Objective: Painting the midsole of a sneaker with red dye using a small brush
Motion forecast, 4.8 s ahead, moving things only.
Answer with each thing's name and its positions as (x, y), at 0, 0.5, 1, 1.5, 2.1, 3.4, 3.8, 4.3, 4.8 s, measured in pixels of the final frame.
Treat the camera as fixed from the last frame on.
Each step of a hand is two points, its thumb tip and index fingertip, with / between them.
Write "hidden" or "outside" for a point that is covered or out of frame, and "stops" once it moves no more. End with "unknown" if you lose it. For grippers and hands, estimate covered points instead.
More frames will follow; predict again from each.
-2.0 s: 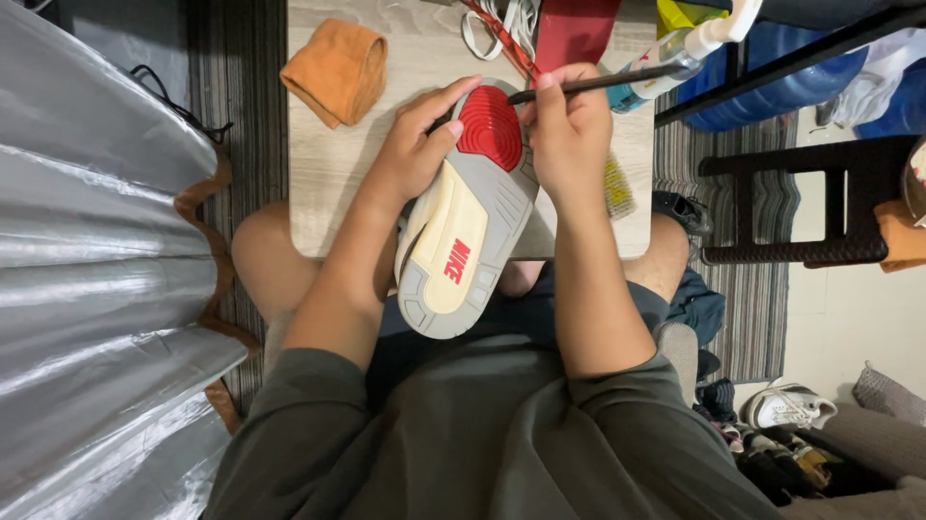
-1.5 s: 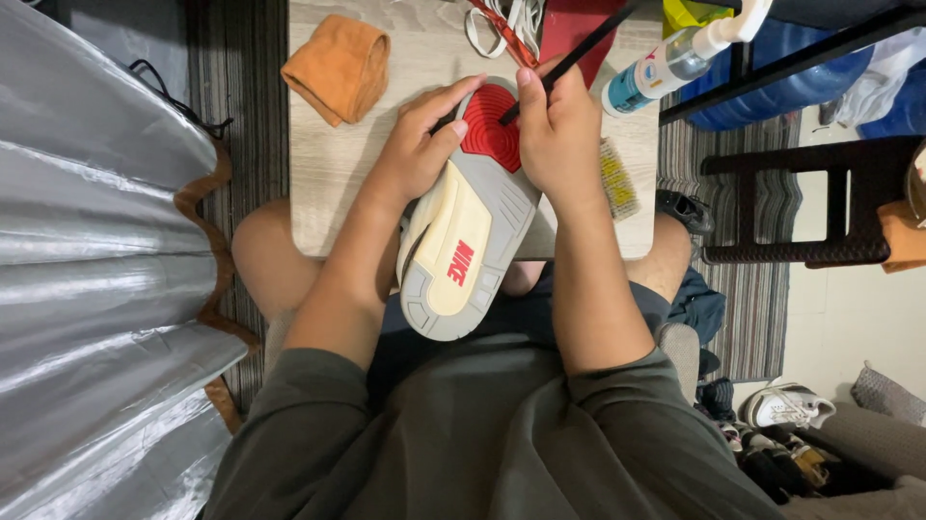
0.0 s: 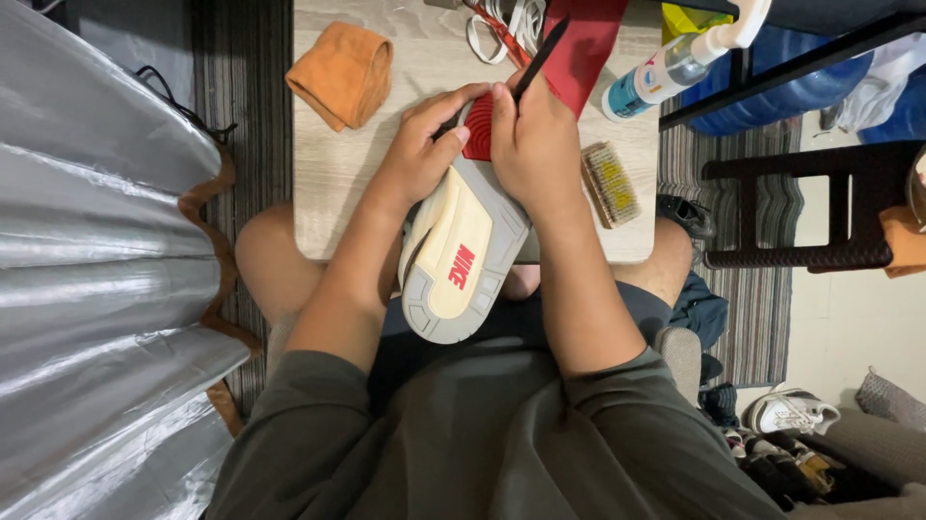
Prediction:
thin black brush: (528, 75) (535, 73) (505, 101) (535, 72) (511, 84) (530, 67) (540, 74) (620, 89) (607, 81)
left hand: (464, 131)/(486, 85) (466, 131)/(487, 89) (460, 133)/(482, 89) (464, 131)/(486, 90) (460, 128)/(484, 88) (465, 132)/(491, 88) (469, 131)/(489, 94) (453, 133)/(479, 95) (491, 168)/(472, 93)
right hand: (503, 88)/(509, 87) (512, 90)/(520, 91) (485, 106)/(488, 114) (506, 90)/(513, 90) (487, 98)/(491, 106) (502, 90)/(510, 81) (510, 92)/(520, 98) (560, 92)/(568, 101) (551, 91)/(550, 98)

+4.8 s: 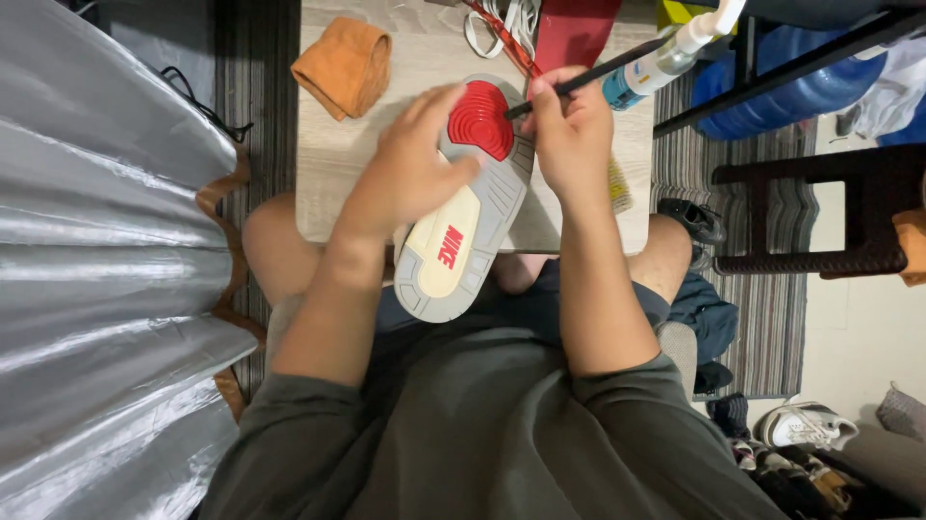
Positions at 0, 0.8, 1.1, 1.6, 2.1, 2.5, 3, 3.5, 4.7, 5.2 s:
thin black brush: (593, 74) (541, 72) (527, 60) (554, 97) (539, 120) (533, 109) (535, 112) (536, 107) stops
left hand: (478, 155)/(462, 83) (511, 203)/(446, 94) stops
right hand: (539, 83)/(538, 90) (519, 80)/(512, 91) (503, 74)/(516, 94) (528, 94)/(527, 120) (507, 120)/(520, 142) (506, 115)/(518, 128) stops

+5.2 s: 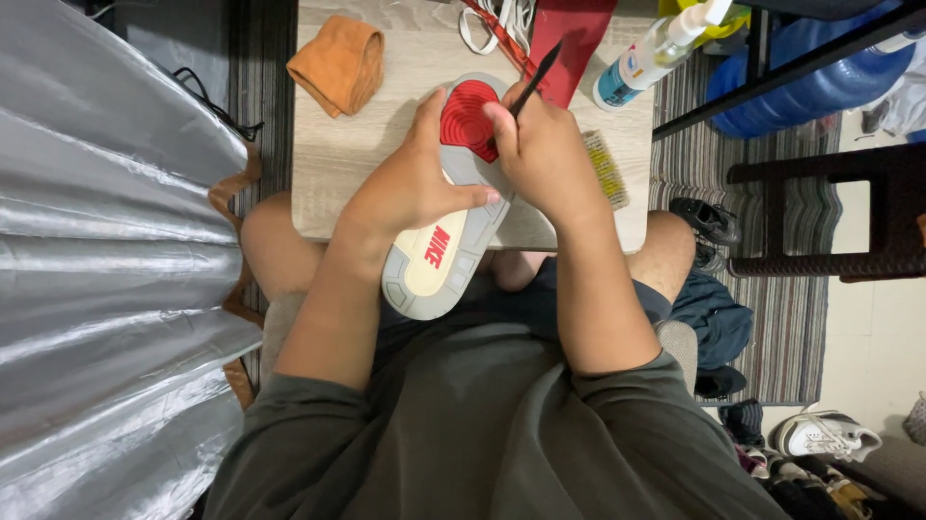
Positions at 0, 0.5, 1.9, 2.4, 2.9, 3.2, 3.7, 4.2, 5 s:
thin black brush: (522, 95) (512, 99) (498, 96) (495, 104) (517, 90) (503, 103) (518, 72) (506, 58) (505, 60)
right hand: (494, 108)/(508, 120) (485, 110)/(498, 123) (462, 122)/(491, 132) (461, 119)/(480, 127) (484, 109)/(496, 123) (474, 119)/(492, 123) (489, 101)/(498, 105) (482, 89)/(490, 88) (476, 93)/(489, 103)

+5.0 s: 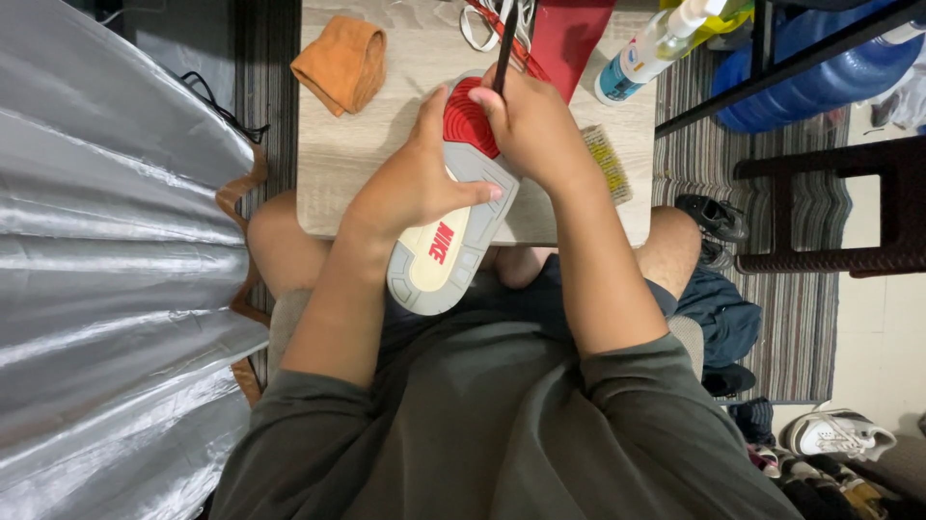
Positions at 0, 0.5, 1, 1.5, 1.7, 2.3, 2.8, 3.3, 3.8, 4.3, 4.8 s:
thin black brush: (505, 55) (509, 57) (522, 64) (523, 69) (507, 57) (513, 58) (521, 63) (511, 61) (510, 59) (508, 68) (515, 99)
right hand: (477, 89)/(490, 99) (481, 83)/(486, 99) (501, 86)/(500, 58) (500, 79)/(506, 97) (483, 80)/(495, 91) (486, 86)/(499, 97) (492, 83)/(492, 52) (485, 84)/(489, 93) (482, 85)/(490, 98) (480, 87)/(486, 100) (484, 115)/(504, 127)

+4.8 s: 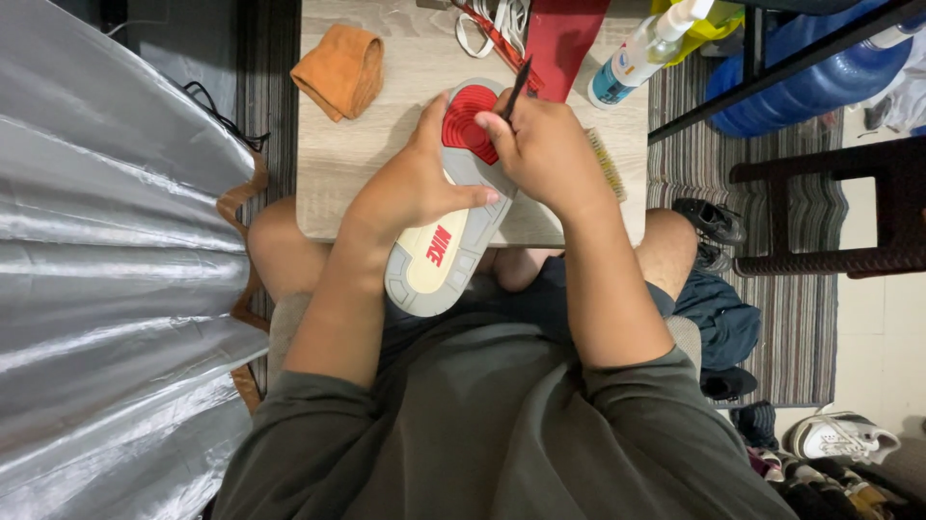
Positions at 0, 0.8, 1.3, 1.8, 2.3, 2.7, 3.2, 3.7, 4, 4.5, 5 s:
thin black brush: (511, 101) (516, 92) (498, 55) (502, 57) (501, 92) (504, 90) (502, 89) (482, 82) (501, 82) (497, 57) (509, 72)
right hand: (481, 117)/(500, 129) (488, 112)/(499, 120) (472, 89)/(484, 89) (475, 91)/(481, 92) (471, 122)/(508, 137) (477, 120)/(496, 123) (476, 121)/(501, 126) (461, 122)/(486, 131) (476, 115)/(491, 117) (476, 106)/(484, 101) (486, 94)/(496, 120)

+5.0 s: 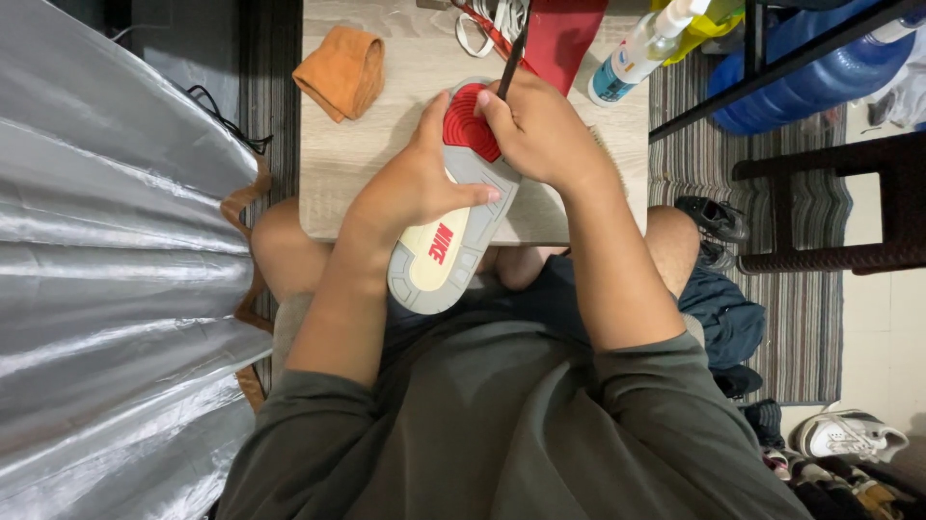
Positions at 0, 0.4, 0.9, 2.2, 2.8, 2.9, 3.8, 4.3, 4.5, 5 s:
thin black brush: (509, 71) (519, 77) (521, 76) (498, 58) (514, 55) (507, 54) (514, 61) (494, 56) (515, 56) (511, 70)
right hand: (486, 93)/(496, 119) (492, 108)/(499, 96) (494, 91)/(503, 103) (477, 75)/(491, 88) (494, 75)/(501, 91) (484, 75)/(492, 71) (489, 80)/(498, 89) (472, 80)/(493, 97) (488, 83)/(509, 101) (484, 95)/(514, 116)

